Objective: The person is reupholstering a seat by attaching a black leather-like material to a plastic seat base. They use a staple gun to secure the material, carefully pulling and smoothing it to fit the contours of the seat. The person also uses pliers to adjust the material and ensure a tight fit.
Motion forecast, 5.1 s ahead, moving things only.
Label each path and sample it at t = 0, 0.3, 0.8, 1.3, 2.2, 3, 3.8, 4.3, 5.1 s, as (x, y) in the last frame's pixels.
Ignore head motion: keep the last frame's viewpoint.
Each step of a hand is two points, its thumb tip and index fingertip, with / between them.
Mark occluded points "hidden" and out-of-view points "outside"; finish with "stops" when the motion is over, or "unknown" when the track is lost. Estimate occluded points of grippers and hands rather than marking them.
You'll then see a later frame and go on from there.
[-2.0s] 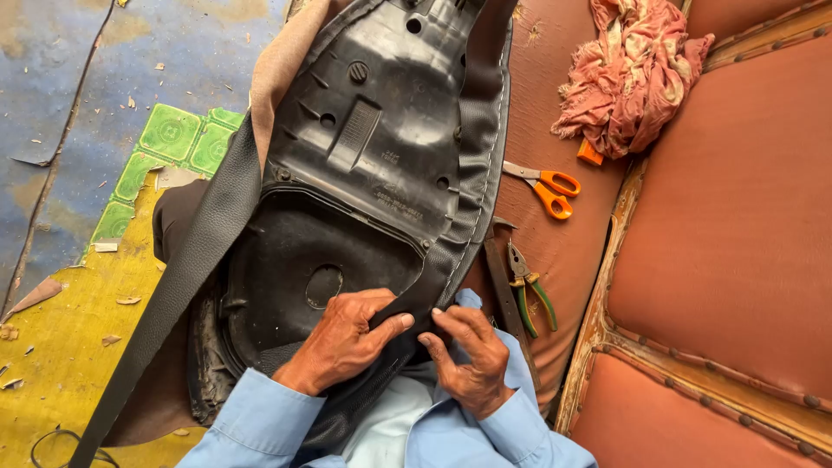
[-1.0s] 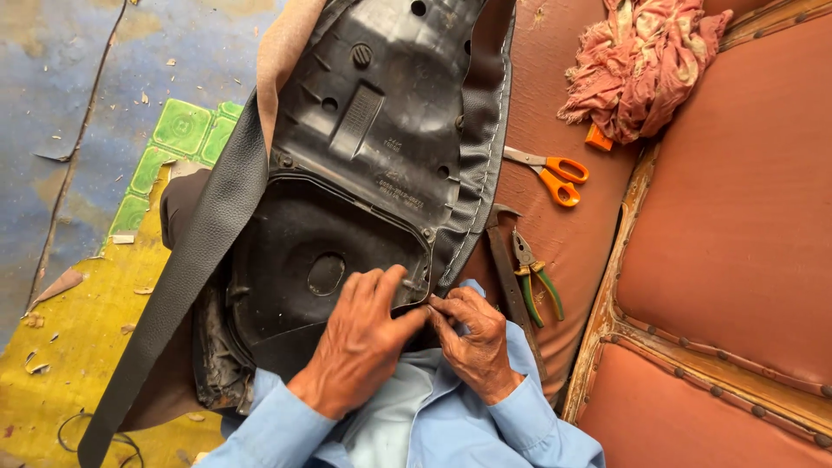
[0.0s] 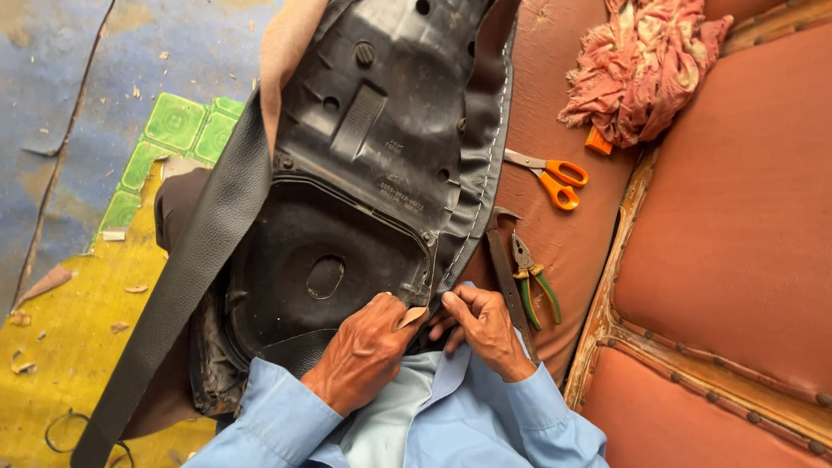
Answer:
black plastic seat base with leather cover: (354, 185) (356, 182) (360, 189) (361, 184) (361, 183) (363, 178) (424, 140) (456, 145) (506, 152)
left hand: (398, 337)/(417, 316) (402, 334)/(406, 325) (400, 334)/(408, 327) (408, 331)/(403, 306) (403, 315)/(398, 310) (399, 306)/(397, 303) (393, 312)/(393, 303) unknown
right hand: (447, 295)/(440, 311) (439, 287)/(443, 311) (437, 287)/(444, 312) (440, 287)/(449, 307) (427, 294)/(439, 310) (533, 253)/(554, 236) (459, 198)/(449, 194) unknown

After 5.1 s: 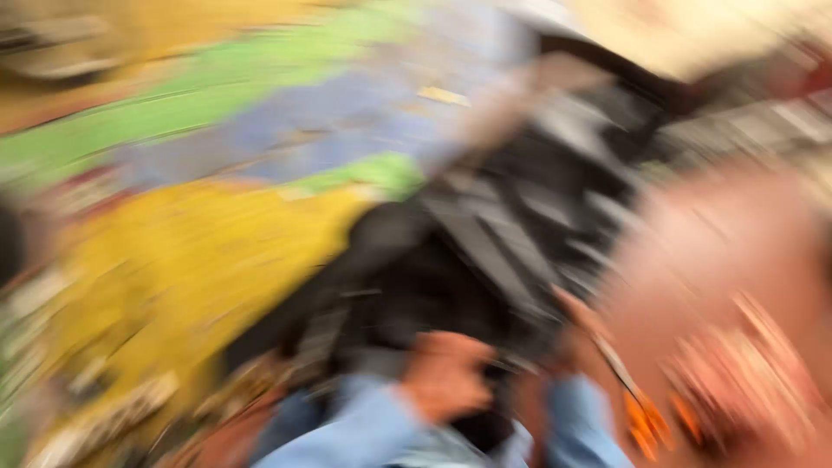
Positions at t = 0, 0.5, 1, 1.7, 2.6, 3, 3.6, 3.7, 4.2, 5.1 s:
black plastic seat base with leather cover: (501, 241) (393, 207) (429, 220) (426, 233) (422, 210) (436, 214) (426, 222) (433, 216) (417, 223) (411, 219)
green staple gun: hidden hidden (480, 452) (464, 459) (575, 421) (567, 434) stops
thin hooked metal rod: hidden (522, 317) hidden hidden hidden hidden (628, 339) (645, 325) (638, 309) (638, 309)
left hand: (469, 380)/(478, 366) (370, 355)/(368, 336) (377, 353)/(387, 334) (375, 368)/(392, 357) (376, 351)/(375, 337) (389, 347)/(396, 333) (398, 351)/(409, 334) (400, 351)/(410, 336) (398, 344)/(404, 339) (391, 337)/(382, 331)
right hand: (476, 278)/(467, 272) (467, 271)/(460, 262) outside outside (575, 423)/(587, 426) (486, 329)/(495, 327) (696, 311)/(689, 316) (705, 305)/(705, 308) (402, 370)/(411, 355) (396, 364)/(401, 351)

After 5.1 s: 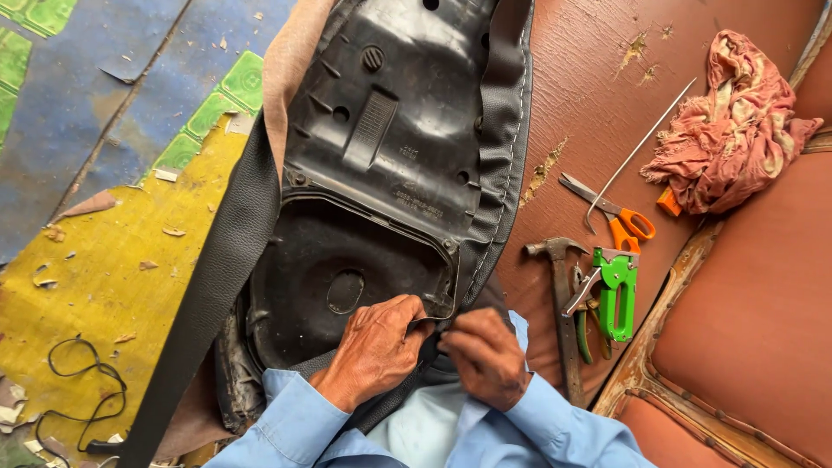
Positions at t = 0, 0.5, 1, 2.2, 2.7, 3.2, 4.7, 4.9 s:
black plastic seat base with leather cover: (370, 195) (373, 191) (376, 199) (373, 200) (378, 203) (380, 199) (409, 207) (402, 209)
green staple gun: (614, 291) (614, 291) (614, 291) (611, 277) (535, 364) (472, 372) (465, 369) (465, 368)
left hand: (426, 326)/(414, 325) (421, 324)/(416, 320) (414, 338)/(418, 319) (422, 326)/(423, 320) (422, 330)/(425, 322) (417, 333)/(421, 324) (439, 349)/(421, 322) (437, 348)/(417, 318)
right hand: (445, 345)/(445, 335) (449, 351)/(434, 339) (450, 344)/(427, 339) (570, 294)/(614, 300) (535, 388)/(527, 364) (462, 394)/(485, 383) (457, 392)/(467, 374) (460, 382)/(469, 369)

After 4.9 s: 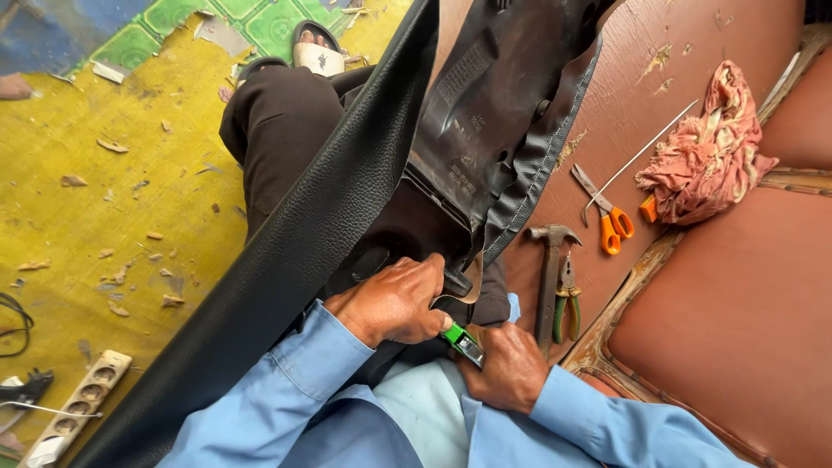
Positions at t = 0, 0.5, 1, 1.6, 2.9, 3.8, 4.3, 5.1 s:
black plastic seat base with leather cover: (435, 175) (410, 159) (411, 157) (423, 165) (417, 162) (405, 162) stops
green staple gun: (464, 344) (534, 331) (533, 330) (582, 346) (582, 346) (582, 346) (536, 331) (495, 335)
left hand: (447, 321)/(428, 289) (447, 313)/(438, 285) (471, 316)/(449, 280) (483, 310)/(471, 296) (467, 317)/(465, 301) (448, 303)/(452, 297) (441, 302)/(444, 303) (446, 300)/(453, 297)
right hand: (458, 356)/(465, 346) (527, 351)/(538, 339) (519, 338)/(540, 310) (485, 313)/(499, 291) (464, 313)/(465, 288) (479, 289)/(483, 289) (511, 353)/(535, 330) (486, 356)/(499, 340)

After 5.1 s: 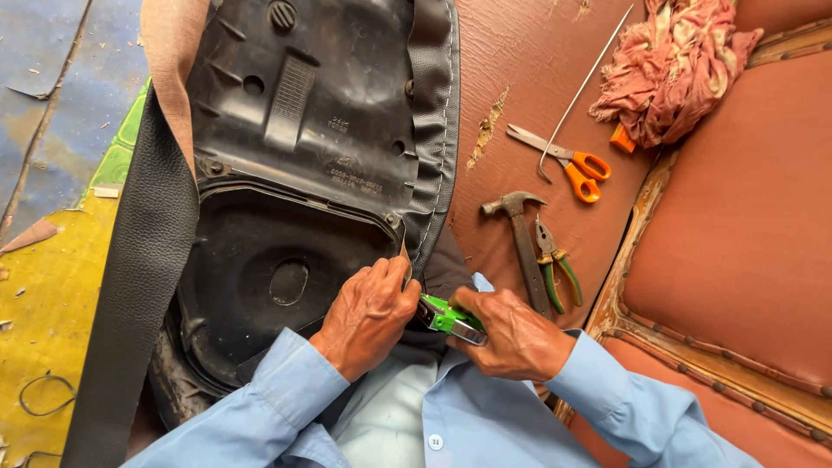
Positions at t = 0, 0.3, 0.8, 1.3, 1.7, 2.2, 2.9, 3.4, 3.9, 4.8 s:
black plastic seat base with leather cover: (302, 179) (304, 178) (302, 174) (306, 170) (321, 171) (326, 176) (328, 177) (324, 177) (317, 180) (342, 186)
green staple gun: (452, 321) (451, 313) (445, 303) (452, 308) (450, 303) (449, 297) (459, 291) (462, 298) (468, 300) (469, 302)
left hand: (396, 300)/(402, 295) (377, 310)/(399, 252) (379, 289)/(377, 278) (378, 282)/(379, 274) (386, 280)/(381, 281) (393, 279)/(388, 289) (396, 275)/(391, 285) (394, 275)/(390, 285) (408, 298)/(385, 287) (410, 302)/(378, 276)
right hand: (455, 344)/(466, 323) (453, 336)/(462, 318) (453, 326)/(457, 310) (446, 336)/(459, 314) (438, 333)/(446, 311) (437, 336)/(449, 308) (447, 333)/(470, 300) (443, 340)/(467, 310) (439, 339)/(457, 311) (439, 332)/(443, 315)

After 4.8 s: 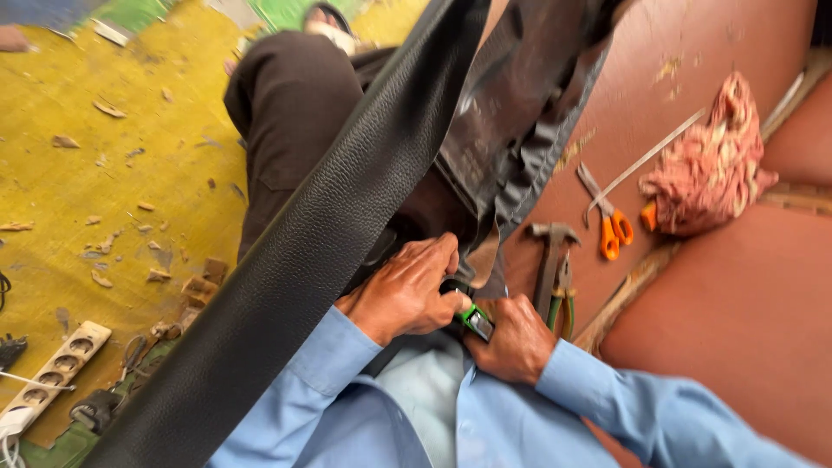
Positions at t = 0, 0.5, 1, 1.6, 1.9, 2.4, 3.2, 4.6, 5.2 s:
black plastic seat base with leather cover: (455, 169) (435, 122) (455, 128) (459, 127) (579, 127) (631, 36) (445, 117) (435, 135) (424, 136)
green staple gun: (476, 320) (528, 310) (543, 358) (536, 353) stops
left hand: (470, 301)/(447, 265) (469, 276)/(453, 248) (495, 296)/(495, 238) (463, 306)/(470, 297) (550, 275)/(649, 181) unknown
right hand: (466, 337)/(469, 324) (513, 322)/(538, 321) (533, 308)/(542, 286) (553, 241)/(556, 226) (699, 153)/(731, 104) (688, 57)/outside (518, 253)/(522, 226) (471, 297)/(461, 280) (462, 287)/(475, 267)

